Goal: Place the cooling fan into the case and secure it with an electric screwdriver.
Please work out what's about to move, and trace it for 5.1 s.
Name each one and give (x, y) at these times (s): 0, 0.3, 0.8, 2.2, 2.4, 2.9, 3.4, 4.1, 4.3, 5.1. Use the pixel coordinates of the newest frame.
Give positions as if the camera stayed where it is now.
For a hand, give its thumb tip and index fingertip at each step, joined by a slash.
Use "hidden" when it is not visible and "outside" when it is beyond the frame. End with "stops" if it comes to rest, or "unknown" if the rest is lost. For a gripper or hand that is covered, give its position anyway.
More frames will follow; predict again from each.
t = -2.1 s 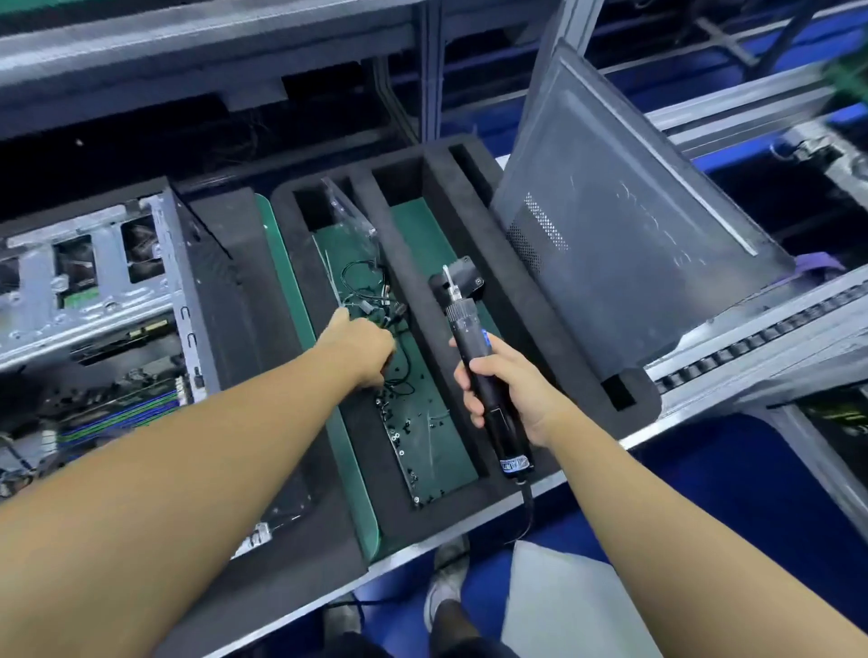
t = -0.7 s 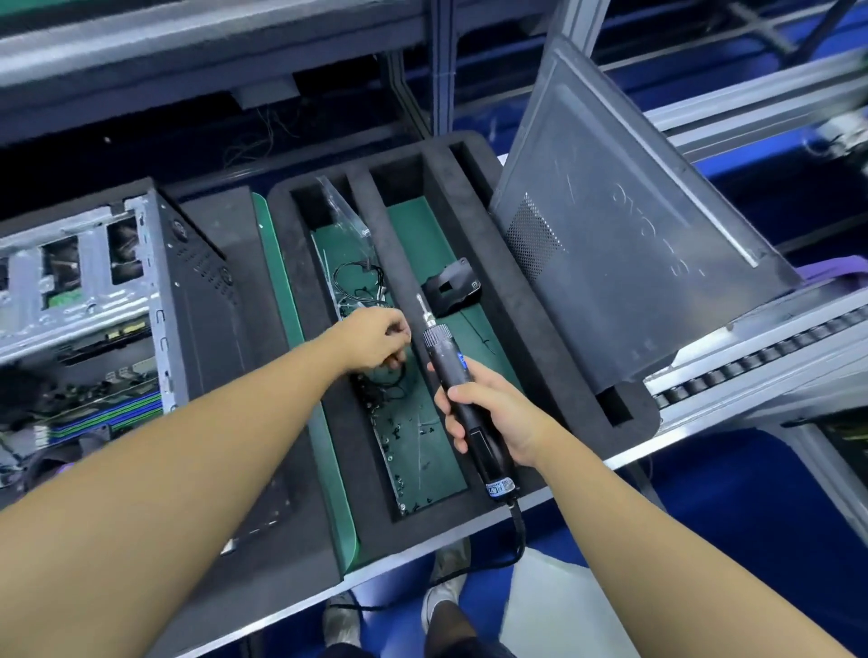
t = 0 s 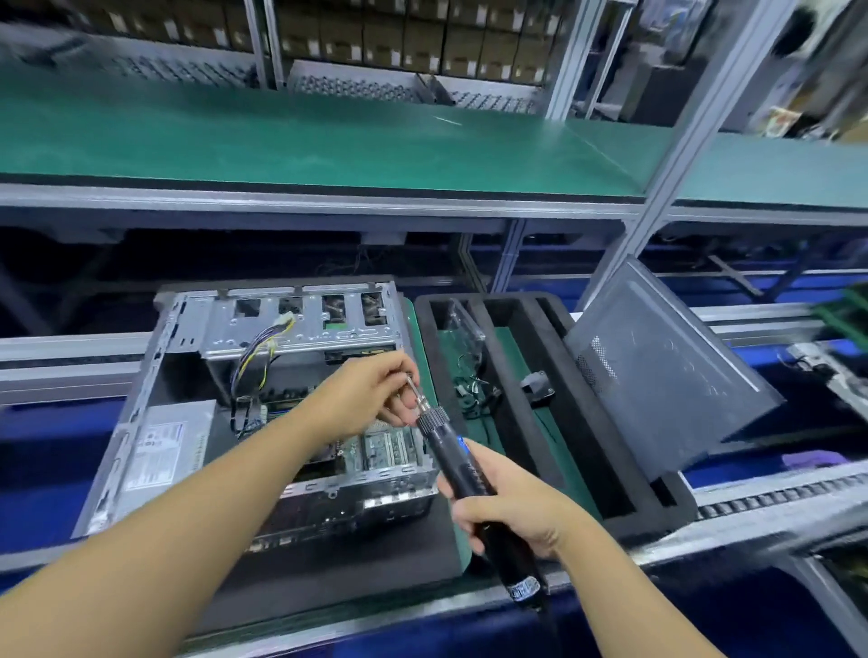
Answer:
black electric screwdriver: (479, 499) (408, 579) (381, 656) outside outside outside (356, 647) (341, 656) outside (269, 653)
small screw: (408, 376) (338, 422) hidden (263, 507) (262, 512) (241, 506) (236, 516) (228, 508) (222, 520) (268, 469)
left hand: (401, 374)/(415, 391) (333, 416)/(341, 441) (292, 464)/(291, 498) (250, 498)/(255, 505) (251, 499)/(249, 514) (238, 511)/(225, 520) (230, 515)/(221, 522) (227, 514)/(231, 517) (212, 531)/(228, 524) (276, 459)/(284, 473)
right hand: (450, 514)/(432, 460) (378, 601)/(356, 522) outside/(330, 616) outside/(321, 652) outside/(312, 645) outside/(288, 653) outside/(313, 641) outside/(286, 640) outside/(285, 655) (232, 628)/(241, 592)

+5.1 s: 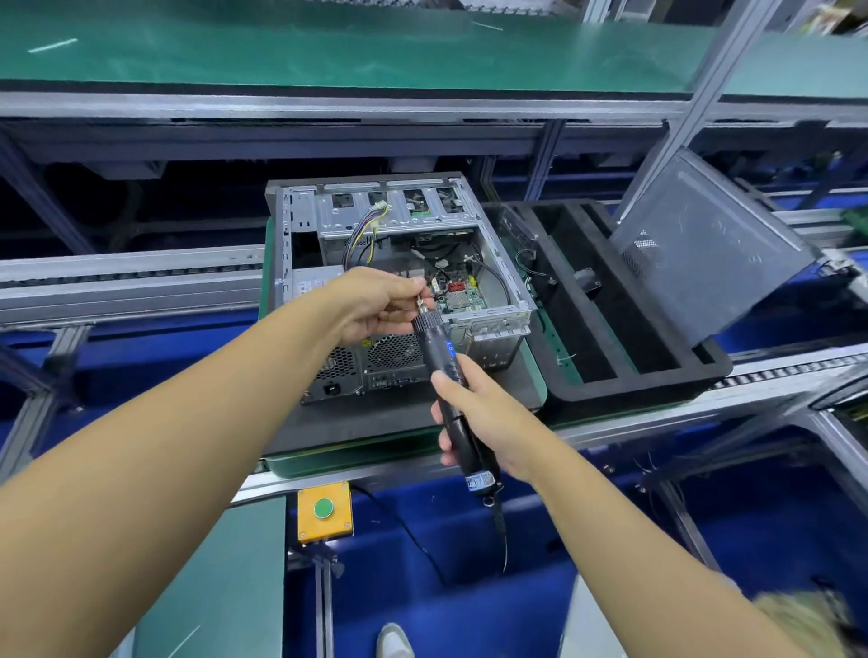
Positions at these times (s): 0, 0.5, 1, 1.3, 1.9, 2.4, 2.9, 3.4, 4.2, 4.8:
black electric screwdriver: (452, 397) (438, 472) (413, 485) (405, 479) (398, 475) (401, 473) (397, 474) (394, 474) (389, 473) (402, 480)
small screw: (418, 294) (407, 364) (385, 390) (379, 388) (376, 383) (374, 379) (375, 380) (374, 379) hidden hidden
left hand: (425, 285)/(429, 298) (401, 335)/(382, 289) (383, 353)/(355, 331) (384, 351)/(358, 333) (386, 353)/(356, 332) stops
right hand: (426, 380)/(422, 365) (415, 512)/(434, 411) (391, 516)/(409, 426) (383, 508)/(403, 423) (378, 505)/(399, 421) (382, 502)/(400, 419) (375, 501)/(396, 421) (369, 499)/(393, 424) (367, 494)/(390, 420) (383, 505)/(399, 426)

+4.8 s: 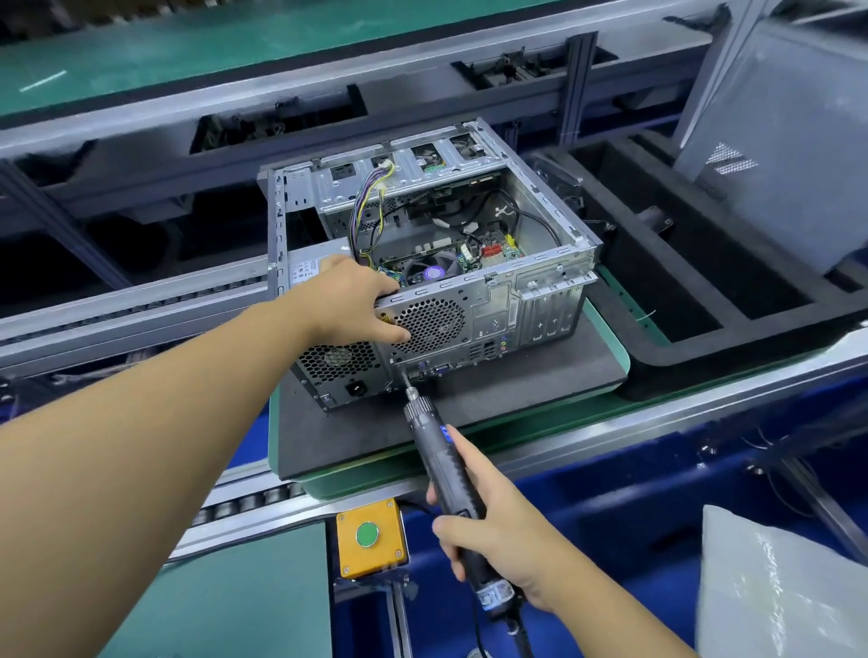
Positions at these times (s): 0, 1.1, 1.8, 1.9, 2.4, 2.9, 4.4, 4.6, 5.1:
black electric screwdriver: (454, 493) (790, 208) (720, 237) (722, 237) (728, 242) (749, 223) (592, 359) (555, 367) (609, 391)
small screw: hidden hidden hidden hidden hidden hidden (506, 216) (478, 253) (525, 235)
left hand: (416, 326)/(371, 312) (621, 191)/(648, 201) (604, 291)/(606, 293) (597, 294)/(602, 295) (598, 305)/(606, 307) (642, 252)/(657, 258) (509, 214)/(530, 214) (481, 249)/(498, 243) (440, 230)/(456, 247)
right hand: (432, 529)/(441, 423) (756, 205)/(749, 193) (692, 232)/(698, 224) (695, 232)/(699, 225) (704, 234)/(705, 230) (720, 222)/(727, 213) (542, 333)/(540, 319) (535, 386)/(532, 311) (576, 411)/(562, 314)

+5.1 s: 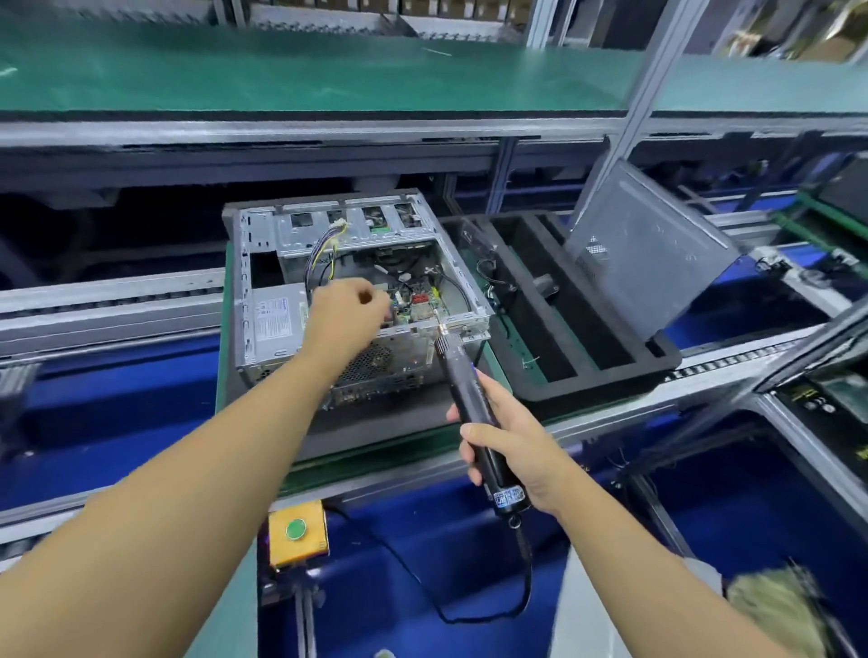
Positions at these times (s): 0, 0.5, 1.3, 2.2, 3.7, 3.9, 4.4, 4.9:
black electric screwdriver: (479, 421) (445, 448) (432, 448) (433, 448) (433, 446) (430, 446) (428, 441) (436, 436)
small screw: (437, 315) (407, 351) (397, 351) (398, 350) (395, 343) stops
left hand: (381, 298)/(391, 311) (387, 346)/(381, 318) (386, 343)/(375, 320) (384, 344)/(379, 326) (388, 339)/(381, 321) stops
right hand: (457, 433)/(457, 368) (426, 464)/(429, 398) (415, 463)/(419, 397) (415, 461)/(416, 397) (415, 462)/(417, 393) (413, 461)/(415, 392) (406, 448)/(407, 394) (419, 449)/(415, 392)

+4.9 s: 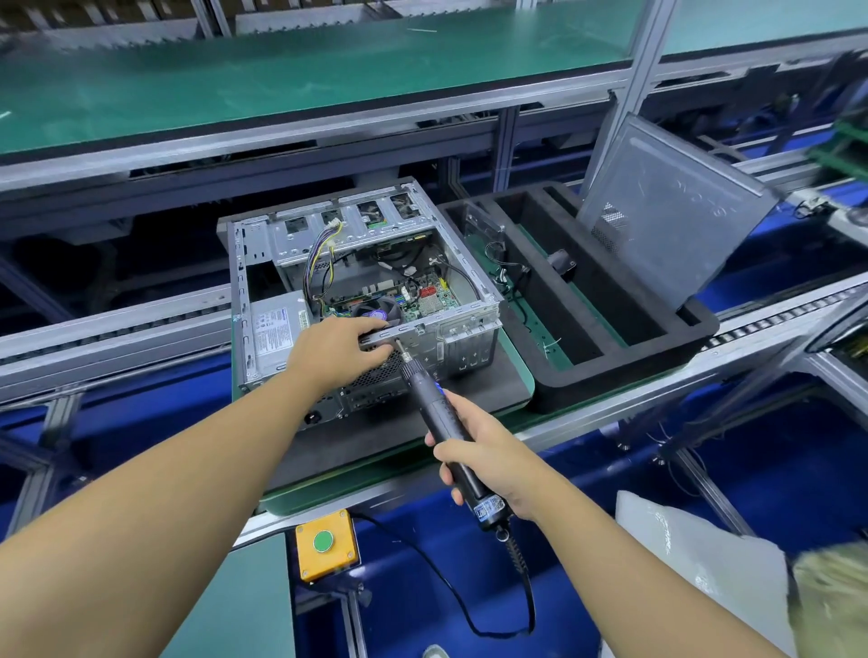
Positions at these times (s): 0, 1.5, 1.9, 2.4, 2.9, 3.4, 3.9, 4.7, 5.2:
black electric screwdriver: (450, 438) (606, 305) (606, 306) (606, 307) (607, 307) (607, 307) (605, 307) (599, 300) (605, 334)
left hand: (389, 341)/(387, 318) (521, 321)/(523, 314) (516, 338)/(519, 336) (499, 295)/(496, 297) (503, 294)/(519, 311) (503, 302)/(510, 323) (509, 327)/(511, 320) (540, 257)/(533, 253) (539, 250)/(542, 246)
right hand: (433, 454)/(422, 394) (598, 301)/(589, 300) (601, 301)/(589, 299) (599, 305)/(589, 299) (599, 303)/(588, 298) (597, 305)/(586, 295) (597, 305)/(586, 299) (592, 300)/(580, 293) (592, 336)/(578, 332)

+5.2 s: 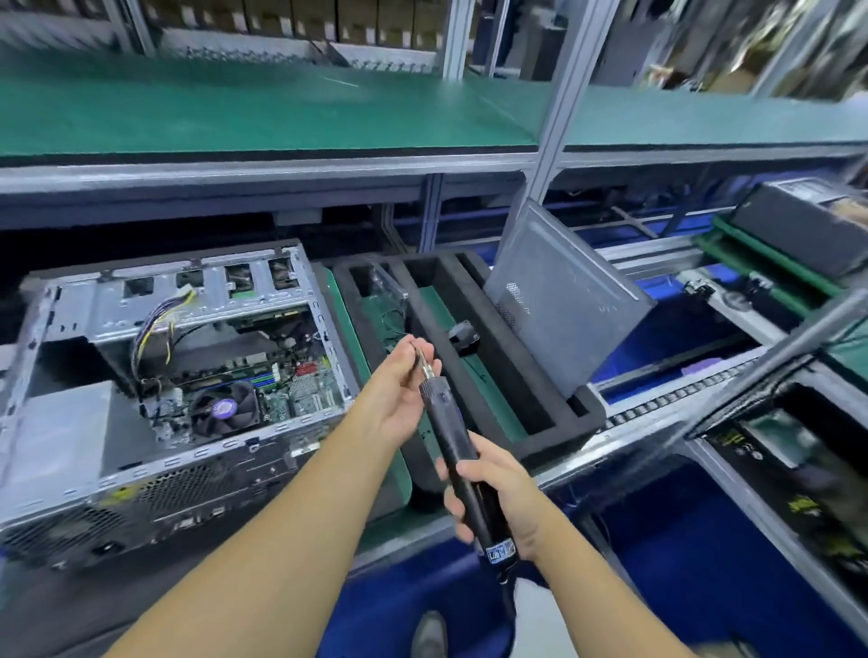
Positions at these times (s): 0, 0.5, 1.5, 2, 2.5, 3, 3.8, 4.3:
black electric screwdriver: (465, 465) (412, 590) outside outside outside outside (237, 583) (379, 416)
small screw: (414, 343) (343, 405) (146, 523) (89, 527) (93, 517) (84, 520) hidden hidden
left hand: (412, 348)/(421, 340) (348, 398)/(356, 407) (152, 517)/(166, 526) (133, 495)/(147, 440) (127, 487)/(144, 443) (130, 489)/(143, 442) (140, 479)/(147, 458) (275, 381)/(282, 384)
right hand: (449, 468)/(437, 459) (387, 589)/(373, 567) outside/(170, 579) outside/(143, 577) outside/(148, 563) outside/(143, 560) (201, 636)/(208, 551) (365, 406)/(370, 373)

